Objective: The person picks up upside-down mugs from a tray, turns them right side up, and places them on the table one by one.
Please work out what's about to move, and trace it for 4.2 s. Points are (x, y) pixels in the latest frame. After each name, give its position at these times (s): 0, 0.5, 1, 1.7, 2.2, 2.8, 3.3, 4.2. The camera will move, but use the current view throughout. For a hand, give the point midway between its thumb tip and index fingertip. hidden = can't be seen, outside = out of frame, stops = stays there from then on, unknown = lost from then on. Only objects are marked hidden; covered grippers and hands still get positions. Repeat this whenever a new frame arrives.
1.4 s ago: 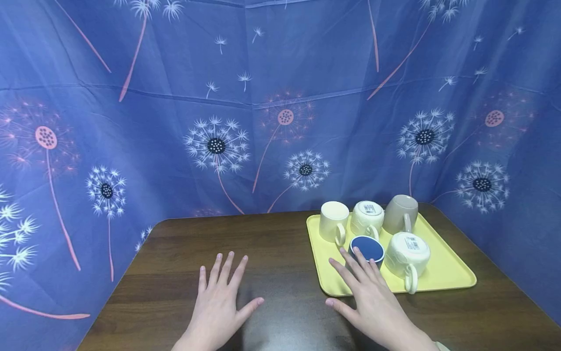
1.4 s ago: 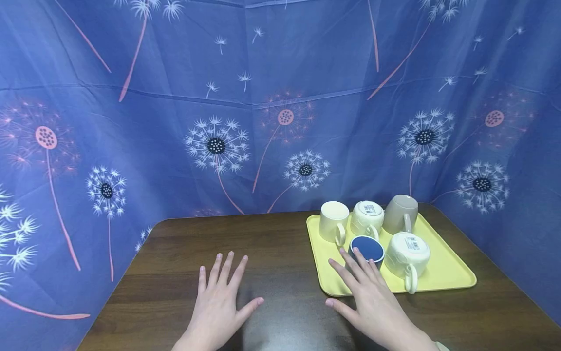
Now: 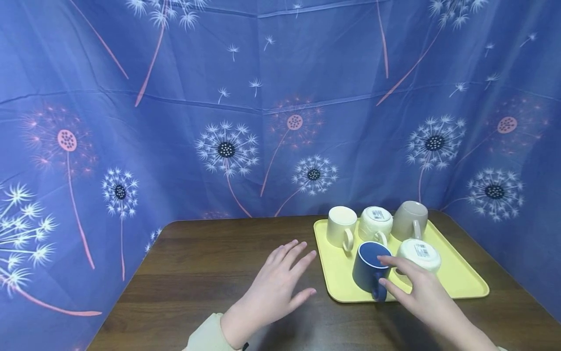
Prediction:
left hand: (321, 275) (344, 271) (359, 273) (368, 276) (373, 281) (371, 279) (372, 276) (370, 266)
right hand: (387, 273) (393, 283) (393, 289) (389, 300) (389, 301) (389, 292) (389, 285) (392, 274)

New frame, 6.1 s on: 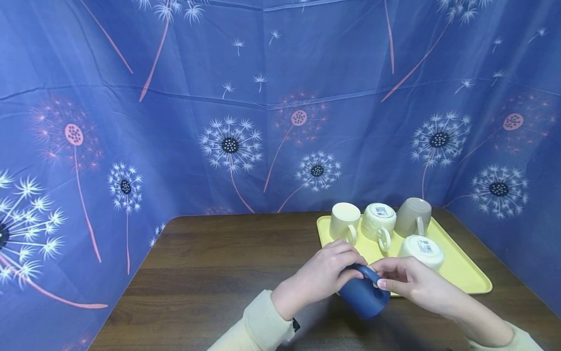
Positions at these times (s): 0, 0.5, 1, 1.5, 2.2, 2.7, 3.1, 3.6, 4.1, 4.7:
dark blue mug: (363, 292) (358, 296) (353, 297) (345, 292) (339, 289) (340, 288) (341, 291) (344, 291) stops
left hand: (372, 274) (363, 277) (354, 278) (344, 274) (336, 274) (334, 277) (331, 281) (330, 284) (329, 278) (336, 281)
right hand: (377, 283) (371, 284) (369, 282) (361, 277) (356, 277) (354, 276) (351, 275) (349, 273) (348, 273) (346, 278)

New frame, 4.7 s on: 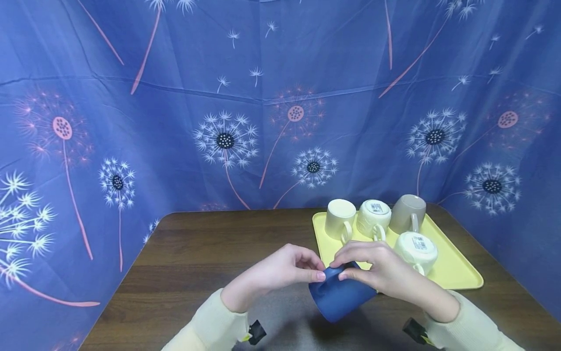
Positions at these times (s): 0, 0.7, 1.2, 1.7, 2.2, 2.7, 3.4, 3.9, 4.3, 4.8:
dark blue mug: (342, 292) (340, 297) (337, 301) (332, 282) (323, 265) (309, 246) (296, 229) (287, 220) (284, 217) (283, 214)
left hand: (331, 279) (333, 291) (331, 296) (325, 287) (315, 276) (305, 261) (297, 241) (291, 230) (289, 226) (289, 224)
right hand: (342, 276) (337, 282) (334, 285) (340, 268) (358, 258) (378, 255) (410, 250) (431, 253) (440, 264) (443, 272)

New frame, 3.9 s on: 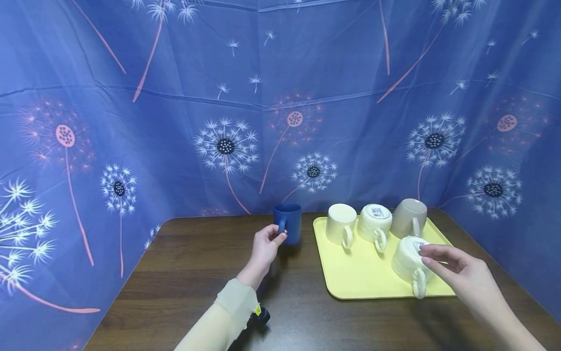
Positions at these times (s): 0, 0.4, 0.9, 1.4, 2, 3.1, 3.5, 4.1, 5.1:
left hand: (291, 234) (289, 230) (290, 229) (290, 231) (294, 238) (292, 243) (288, 245) (289, 250) (292, 259)
right hand: (432, 257) (442, 268) (444, 276) (443, 281) (433, 285) (427, 297) (427, 298) (427, 292) (431, 277)

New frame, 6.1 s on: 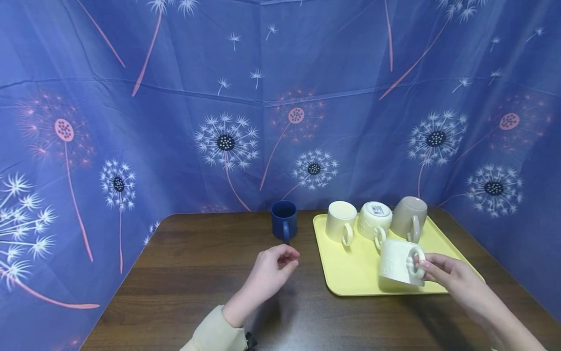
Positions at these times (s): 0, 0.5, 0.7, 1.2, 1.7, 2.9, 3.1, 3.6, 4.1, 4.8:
wide white embossed mug: (402, 262) (396, 264) (392, 265) (374, 268) (362, 270) (346, 288) (344, 289) (341, 293) (337, 296) (325, 291)
left hand: (303, 262) (309, 263) (311, 262) (322, 254) (338, 254) (354, 260) (352, 262) (348, 266) (341, 268) (325, 262)
right hand: (427, 263) (421, 261) (416, 261) (399, 261) (383, 262) (361, 271) (359, 272) (359, 273) (354, 270) (345, 264)

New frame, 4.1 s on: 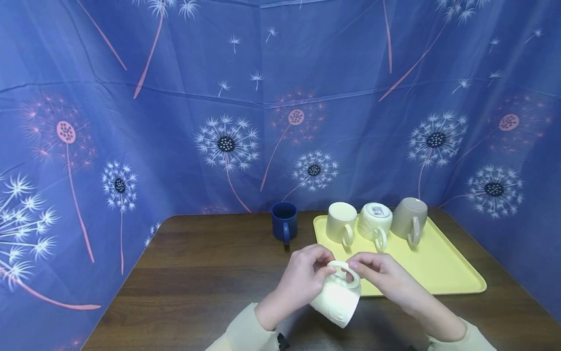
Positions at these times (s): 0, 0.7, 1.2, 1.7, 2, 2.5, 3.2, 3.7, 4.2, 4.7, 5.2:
wide white embossed mug: (337, 296) (325, 291) (323, 290) (327, 290) (333, 287) (339, 287) (344, 288) (348, 291) (347, 296) stops
left hand: (341, 269) (325, 263) (321, 261) (322, 264) (325, 264) (326, 268) (328, 272) (327, 271) (331, 277) (337, 285) (336, 297)
right hand: (354, 271) (345, 265) (341, 267) (344, 269) (347, 266) (346, 263) (348, 264) (348, 266) (343, 273) (341, 277) (340, 284)

